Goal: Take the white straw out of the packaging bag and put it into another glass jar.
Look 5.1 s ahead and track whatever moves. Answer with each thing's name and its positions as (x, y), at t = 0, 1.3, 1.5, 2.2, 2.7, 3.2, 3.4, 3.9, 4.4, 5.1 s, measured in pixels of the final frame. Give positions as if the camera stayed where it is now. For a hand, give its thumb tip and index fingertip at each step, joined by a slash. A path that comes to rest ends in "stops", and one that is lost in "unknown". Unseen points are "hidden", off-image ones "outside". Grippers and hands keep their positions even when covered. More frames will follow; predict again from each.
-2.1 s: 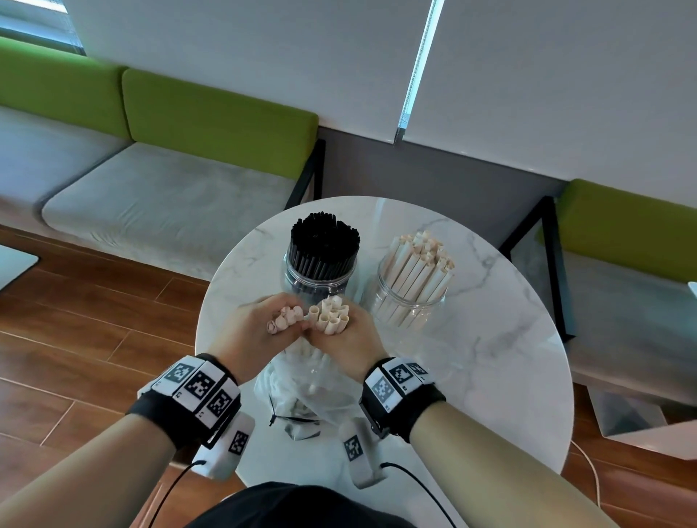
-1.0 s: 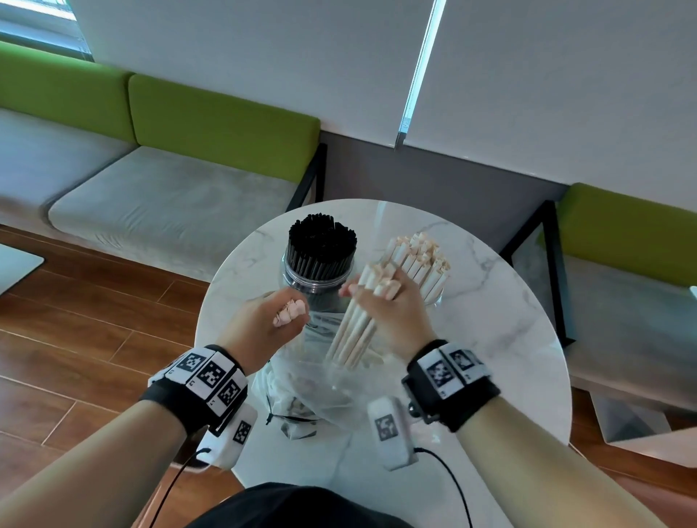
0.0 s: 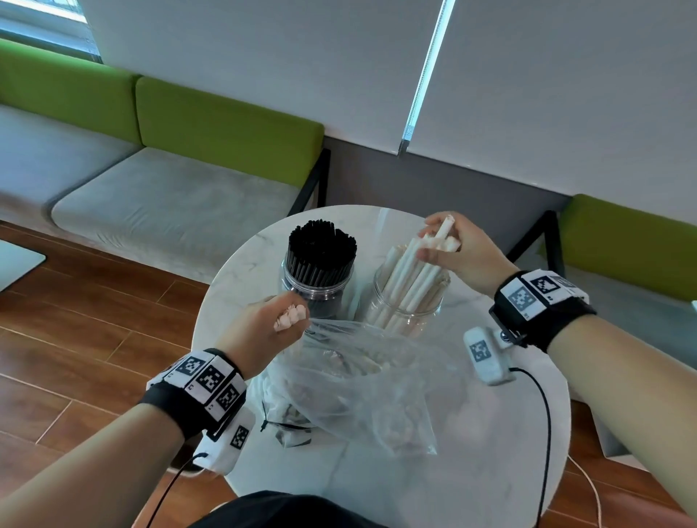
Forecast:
clear plastic packaging bag: (359, 381) (358, 382) (359, 381) (358, 382) (357, 381) (356, 382) (357, 382) (358, 381) (358, 381) (337, 384)
left hand: (305, 324)/(302, 318) (308, 321)/(303, 315) (309, 321)/(305, 315) (306, 320)/(303, 314) (307, 319)/(302, 312) (306, 321)/(301, 313) (306, 322)/(302, 317) (304, 321)/(302, 314) (305, 319)/(303, 316) (311, 316)/(303, 302)
right hand: (416, 248)/(425, 227) (434, 268)/(437, 243) (413, 282)/(415, 228) (402, 289)/(407, 229) (387, 275)/(396, 253) (393, 259)/(395, 251) (387, 266)/(386, 253) (390, 257)/(383, 246) (386, 262)/(383, 243) (298, 365)/(306, 299)

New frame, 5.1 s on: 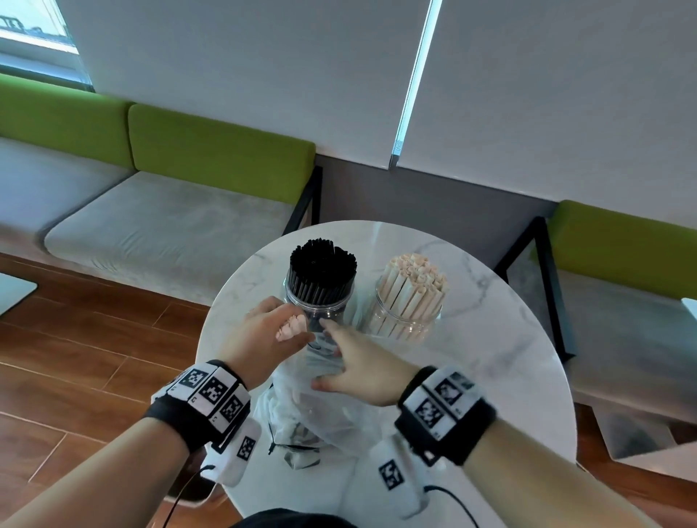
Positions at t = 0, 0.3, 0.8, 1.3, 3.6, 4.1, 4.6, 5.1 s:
bunch of white straws: (292, 330) (300, 337) (326, 338) (375, 369) hidden hidden hidden hidden
clear plastic packaging bag: (343, 401) (335, 390) (311, 393) (321, 389) (363, 389) stops
left hand: (316, 334)/(307, 321) (307, 359)/(298, 316) (280, 352)/(293, 350) (288, 388)/(294, 341) unknown
right hand: (306, 385)/(310, 318) (277, 371)/(287, 337) (308, 344)/(309, 342) (349, 386)/(352, 375) unknown

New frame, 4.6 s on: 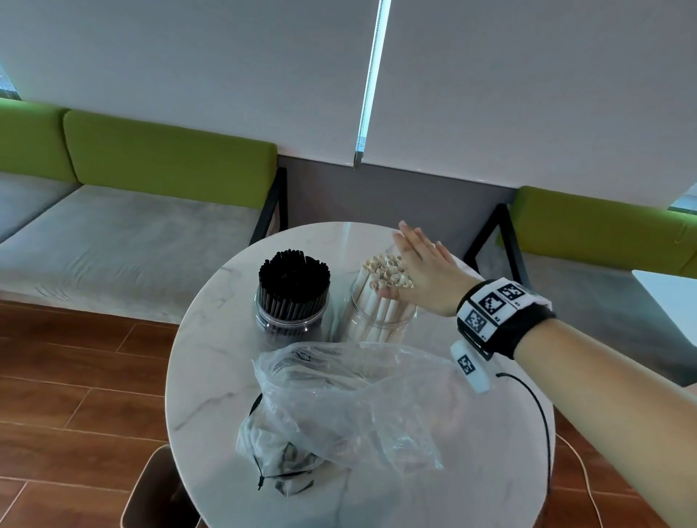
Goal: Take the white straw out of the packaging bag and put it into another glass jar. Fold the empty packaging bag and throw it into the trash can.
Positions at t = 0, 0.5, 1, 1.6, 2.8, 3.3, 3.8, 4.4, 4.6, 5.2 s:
clear plastic packaging bag: (351, 401) (351, 401) (351, 401) (351, 401) (351, 401) (351, 401) (347, 408) (385, 423) (393, 417) (369, 383)

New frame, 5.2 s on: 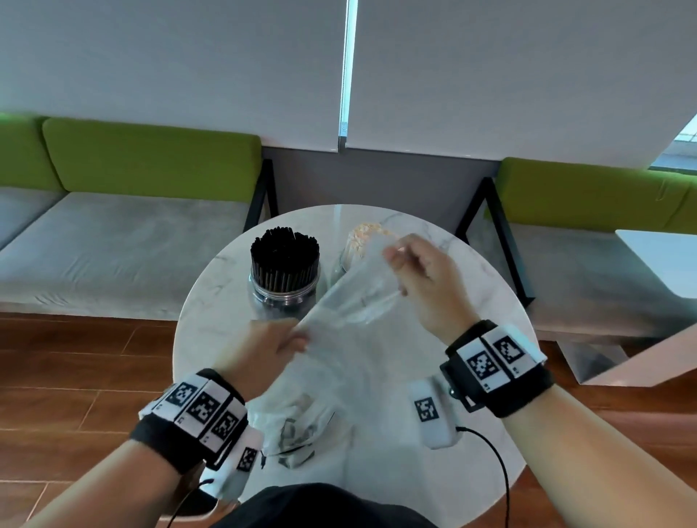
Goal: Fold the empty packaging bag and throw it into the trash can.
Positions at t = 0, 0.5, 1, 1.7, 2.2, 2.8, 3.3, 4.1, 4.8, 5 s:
clear plastic packaging bag: (359, 332) (379, 310) (377, 270) (400, 240) (380, 255) (341, 270) (354, 250) (350, 275) (365, 286) (369, 281)
left hand: (309, 341)/(306, 348) (272, 291)/(265, 305) (304, 299)/(279, 267) (342, 328)/(317, 296) (302, 295)/(313, 299) (281, 314)/(251, 275) (298, 284)/(292, 236) (321, 251)/(353, 261) (381, 323)/(377, 234) (388, 337)/(370, 240)
right hand: (384, 250)/(393, 269) (456, 209)/(443, 204) (463, 213)/(483, 168) (477, 208)/(503, 152) (479, 243)/(466, 243) (404, 291)/(445, 242) (403, 257)/(409, 252) (346, 287)/(366, 239) (394, 286)/(401, 288) (378, 296)/(390, 290)

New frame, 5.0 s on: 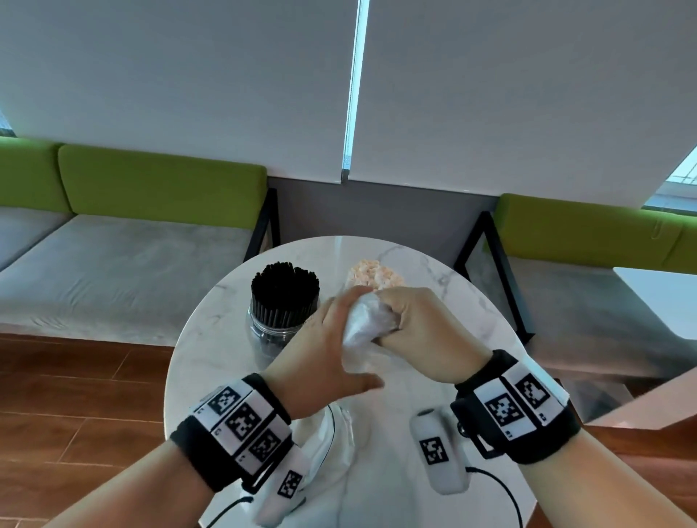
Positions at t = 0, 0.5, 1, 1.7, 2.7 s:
clear plastic packaging bag: (367, 320) (350, 305) (339, 297) (322, 311) (317, 309)
left hand: (385, 383)/(369, 284) (354, 341)/(337, 287) (340, 301)/(326, 267) (347, 323)/(342, 302) (334, 316)/(313, 267)
right hand: (376, 341)/(388, 336) (374, 310)/(377, 283) (378, 299)/(381, 296) (354, 314)/(354, 265) (336, 337)/(349, 294)

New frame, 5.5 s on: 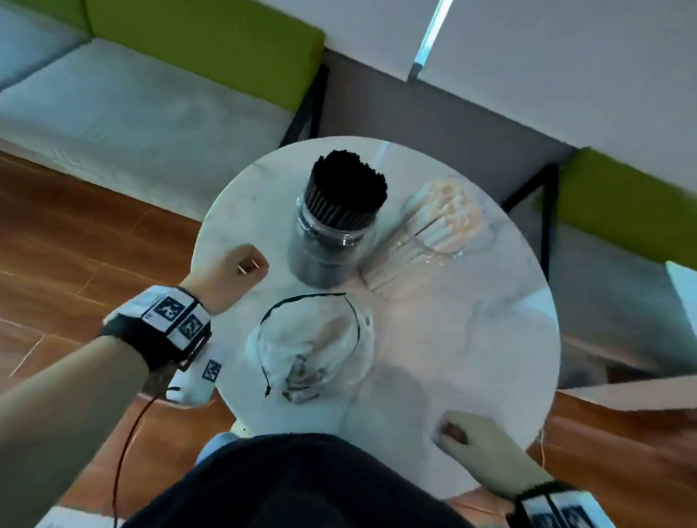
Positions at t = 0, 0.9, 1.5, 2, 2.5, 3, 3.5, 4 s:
frosted bag with black zipper: (309, 345) (336, 335) (371, 336) (376, 338) (381, 342) (368, 333) (388, 319) (407, 294)

